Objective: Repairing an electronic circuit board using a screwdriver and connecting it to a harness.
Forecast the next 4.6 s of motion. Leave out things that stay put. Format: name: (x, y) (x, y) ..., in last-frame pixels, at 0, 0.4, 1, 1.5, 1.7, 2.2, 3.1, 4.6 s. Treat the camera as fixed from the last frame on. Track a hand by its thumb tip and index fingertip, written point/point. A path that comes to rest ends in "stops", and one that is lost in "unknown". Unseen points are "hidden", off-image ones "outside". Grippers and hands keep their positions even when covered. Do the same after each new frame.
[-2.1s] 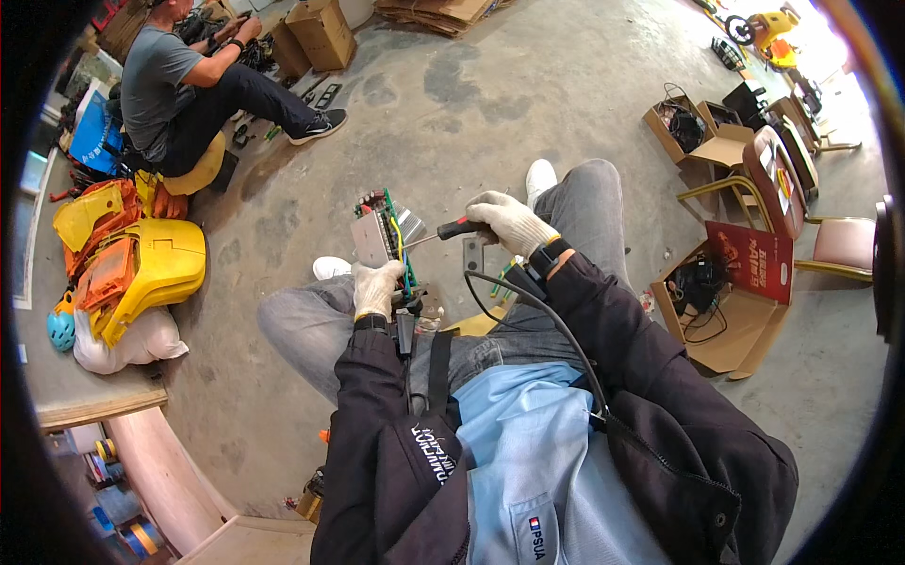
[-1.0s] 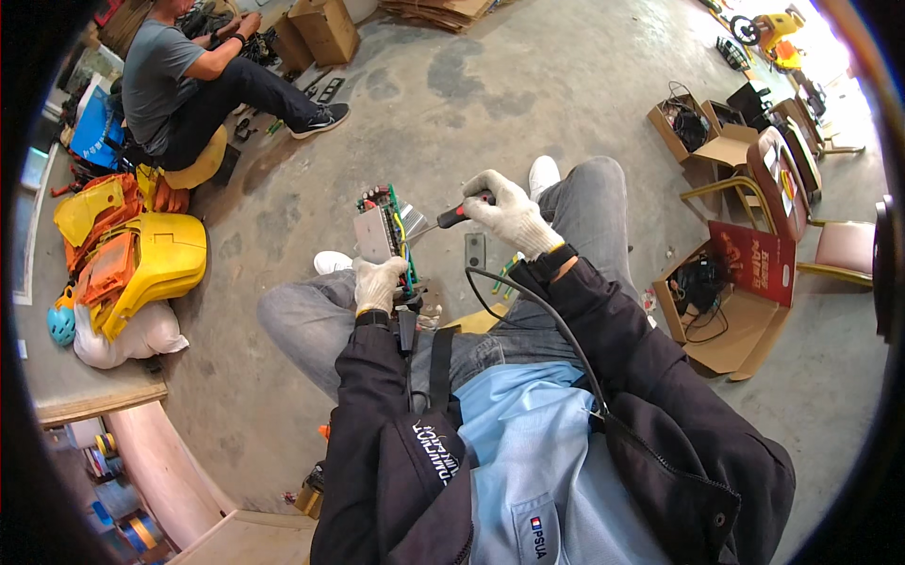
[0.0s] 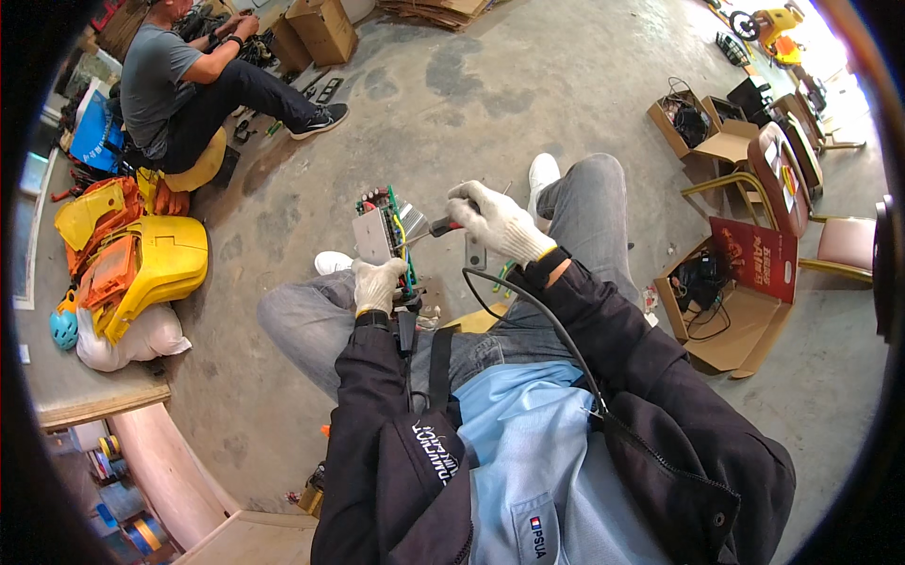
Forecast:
black and red screwdriver: (441, 227) (437, 228) (443, 229) (444, 231) (444, 225) (442, 230) (446, 218) (465, 207)
left hand: (399, 265)/(372, 267) (392, 268)/(369, 267) (393, 270)/(370, 266) (393, 268)/(371, 264) (395, 267)/(373, 264) (395, 268)/(374, 267) (398, 264)/(372, 264) (378, 249)/(383, 247)
right hand: (459, 214)/(458, 199) (449, 214)/(460, 205) (458, 215)/(459, 205) (457, 216)/(456, 203) (459, 219)/(458, 200) (458, 217)/(461, 208) (467, 210)/(471, 194) (481, 197)/(489, 185)

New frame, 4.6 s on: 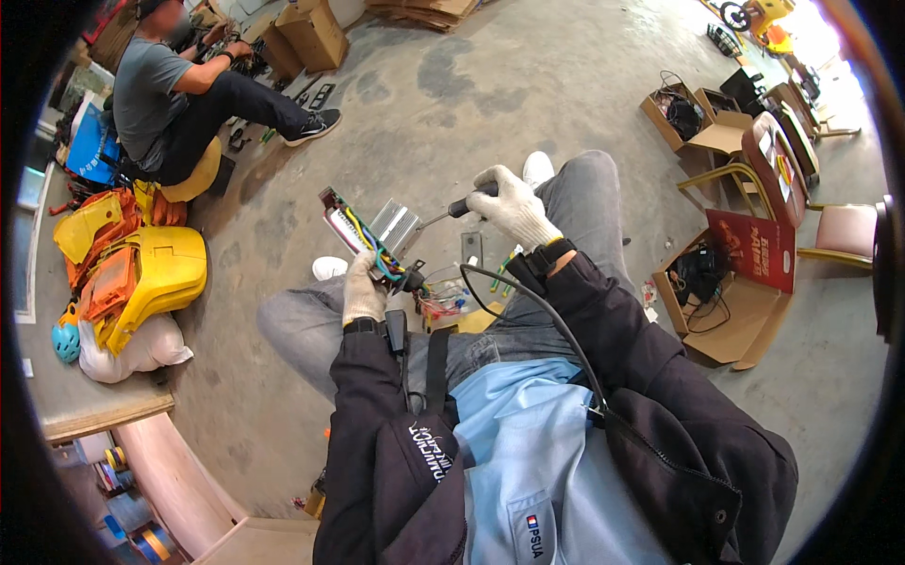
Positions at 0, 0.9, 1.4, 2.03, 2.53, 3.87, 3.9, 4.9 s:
black and red screwdriver: (458, 209) (451, 219) (455, 210) (448, 197) (430, 227) stops
left hand: (375, 253)/(379, 251) (362, 252)/(388, 237) (365, 252)/(391, 240) (377, 252)/(383, 247) (389, 250)/(377, 250) (384, 249)/(365, 250) (382, 249)/(364, 249) (385, 253)/(360, 256)
right hand: (474, 198)/(482, 186) (467, 209)/(475, 195) (472, 200)/(481, 190) (472, 189)/(477, 181) (444, 226)/(451, 203) (441, 231)/(452, 214) (441, 234)/(450, 214) (444, 226)/(447, 211)

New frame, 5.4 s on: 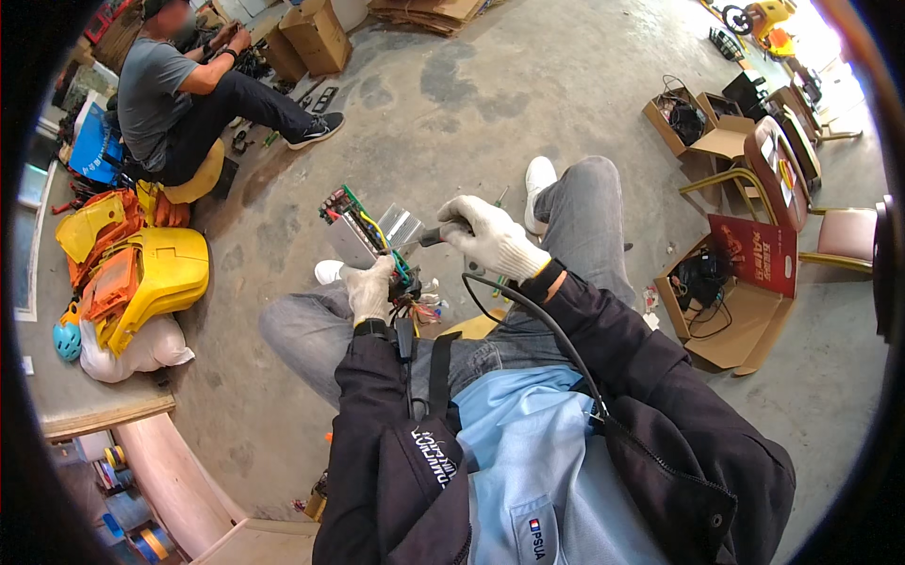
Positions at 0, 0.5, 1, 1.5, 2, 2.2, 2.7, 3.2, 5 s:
left hand: (385, 256)/(363, 261) (386, 259)/(360, 260) (388, 257)/(366, 262) (385, 256)/(365, 261) (387, 257)/(363, 263) (388, 259)/(362, 266) (386, 261)/(366, 261) (386, 259)/(367, 260) (396, 277)/(393, 263)
right hand: (446, 237)/(446, 215) (444, 233)/(440, 222) (444, 231)/(445, 213) (444, 236)/(439, 222) (436, 241)/(435, 215) (443, 236)/(443, 212) (450, 232)/(451, 205) (448, 237)/(447, 208) (459, 222)/(459, 191)

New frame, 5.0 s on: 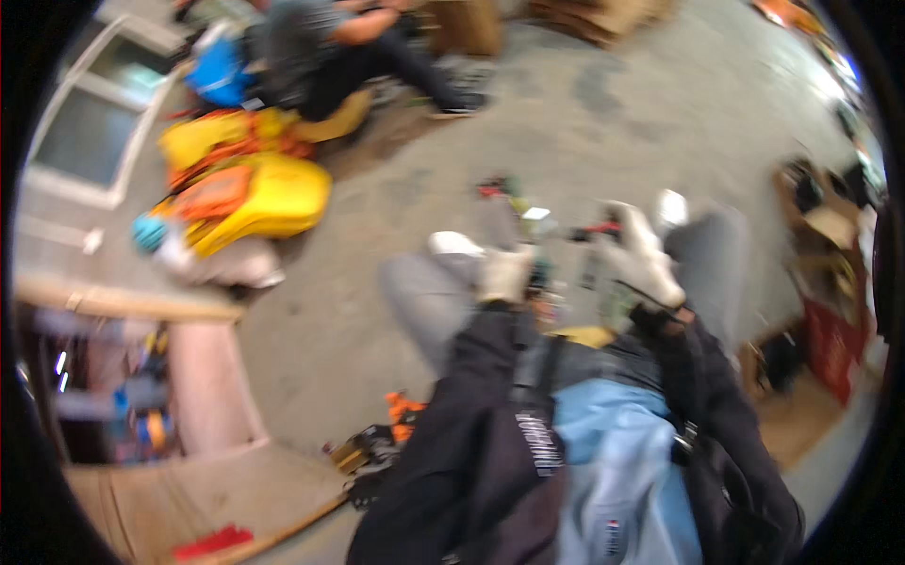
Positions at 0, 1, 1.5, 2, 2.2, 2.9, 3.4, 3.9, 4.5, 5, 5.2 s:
green circuit board with heat sink and wires: (512, 229) (513, 221) (514, 219) (517, 220) (524, 222) (514, 221) (515, 214) (527, 217) (530, 224) (539, 231) (540, 230)
black and red screwdriver: (583, 233) (582, 236) (584, 238) (584, 241) (594, 239) (598, 229) (601, 231) (601, 237) (610, 231) (615, 225) (616, 224)
left hand: (518, 269)/(519, 255) (534, 247)/(508, 247) (534, 246)/(504, 248) (538, 247)/(505, 248) (546, 245)/(523, 242) (529, 242)/(525, 246) (513, 234)/(527, 225) (526, 239)/(541, 236) (534, 237)/(543, 240) (542, 242)/(551, 246) (543, 241)/(552, 247)
right hand: (603, 235)/(609, 206) (604, 240)/(605, 219) (607, 231)/(609, 220) (610, 237)/(611, 225) (616, 235)/(617, 227) (624, 228)/(622, 217) (627, 226)/(626, 220) (625, 227)/(624, 221) (633, 223)/(633, 220) (638, 219)/(639, 213) (640, 218)/(641, 214)

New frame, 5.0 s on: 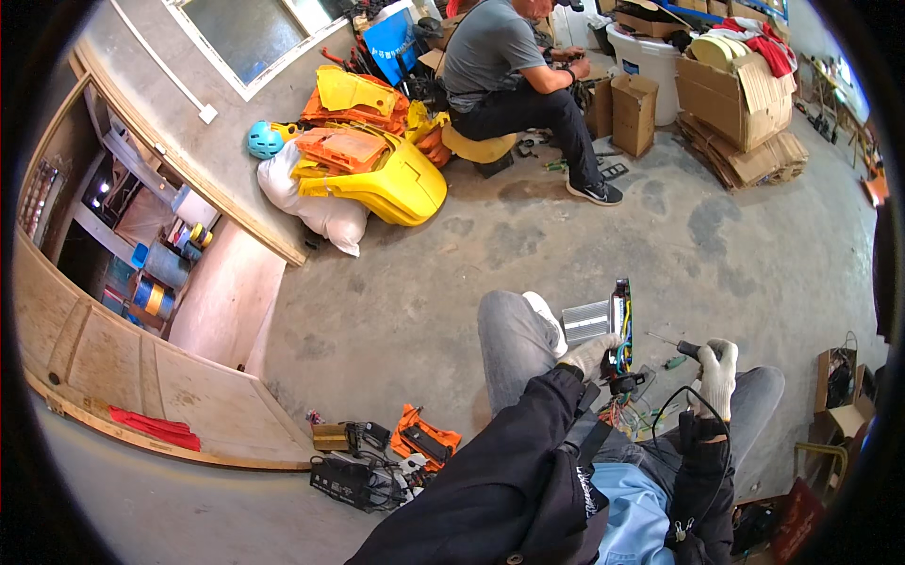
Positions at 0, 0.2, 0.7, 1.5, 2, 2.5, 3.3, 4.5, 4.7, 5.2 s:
green circuit board with heat sink and wires: (621, 328) (622, 327) (621, 325) (608, 327) (614, 321) (664, 330) (675, 342) (652, 348) (653, 349) (637, 335)
left hand: (619, 338)/(624, 346) (620, 338)/(624, 346) (619, 332)/(623, 343) (608, 334)/(611, 339) (613, 345)/(618, 350) (643, 361)/(625, 322) (652, 372)/(639, 333) (642, 363)/(644, 351) (640, 363)/(643, 357) (634, 346)/(628, 340)
right hand: (706, 350)/(708, 347) (707, 351)/(709, 348) (710, 343)/(711, 344) (697, 337)/(701, 332) (702, 337)/(704, 338) (677, 362)/(675, 354) (675, 353)/(670, 353) (659, 350)/(658, 353) (658, 352)/(657, 356) (689, 344)/(682, 352)

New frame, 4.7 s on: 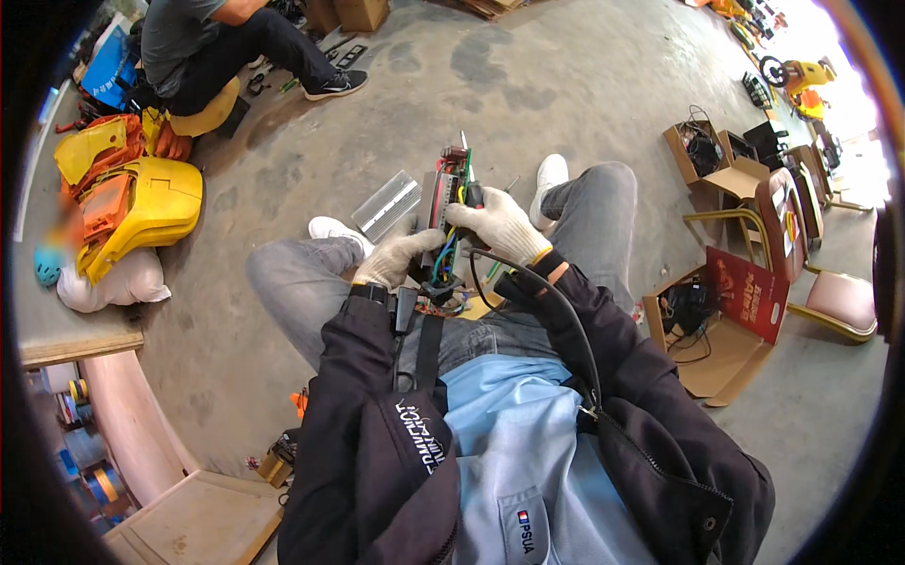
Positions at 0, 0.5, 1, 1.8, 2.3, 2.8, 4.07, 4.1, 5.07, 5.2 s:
green circuit board with heat sink and wires: (447, 209) (423, 203) (399, 197) (404, 193) (405, 194) (402, 196) (408, 196) stops
black and red screwdriver: (472, 191) (489, 177) (478, 171) (436, 211) (439, 200) (431, 202) (436, 193) (436, 193) (440, 183) (443, 172)
left hand: (440, 232)/(445, 221) (423, 217)/(419, 212) (400, 203)/(400, 202) (400, 199)/(401, 199) (402, 201)/(403, 199) (398, 203)/(403, 199) (406, 205)/(402, 201) (406, 206)/(402, 202) (409, 204)/(396, 202) (407, 205)/(391, 203)
right hand: (450, 211)/(456, 214) (485, 184)/(483, 195) (505, 191)/(506, 165) (444, 222)/(451, 188) (431, 208)/(454, 183) (440, 214)/(443, 185) (452, 188)/(440, 164) (449, 190)/(433, 168) (444, 183)/(434, 159) (439, 175)/(432, 154)

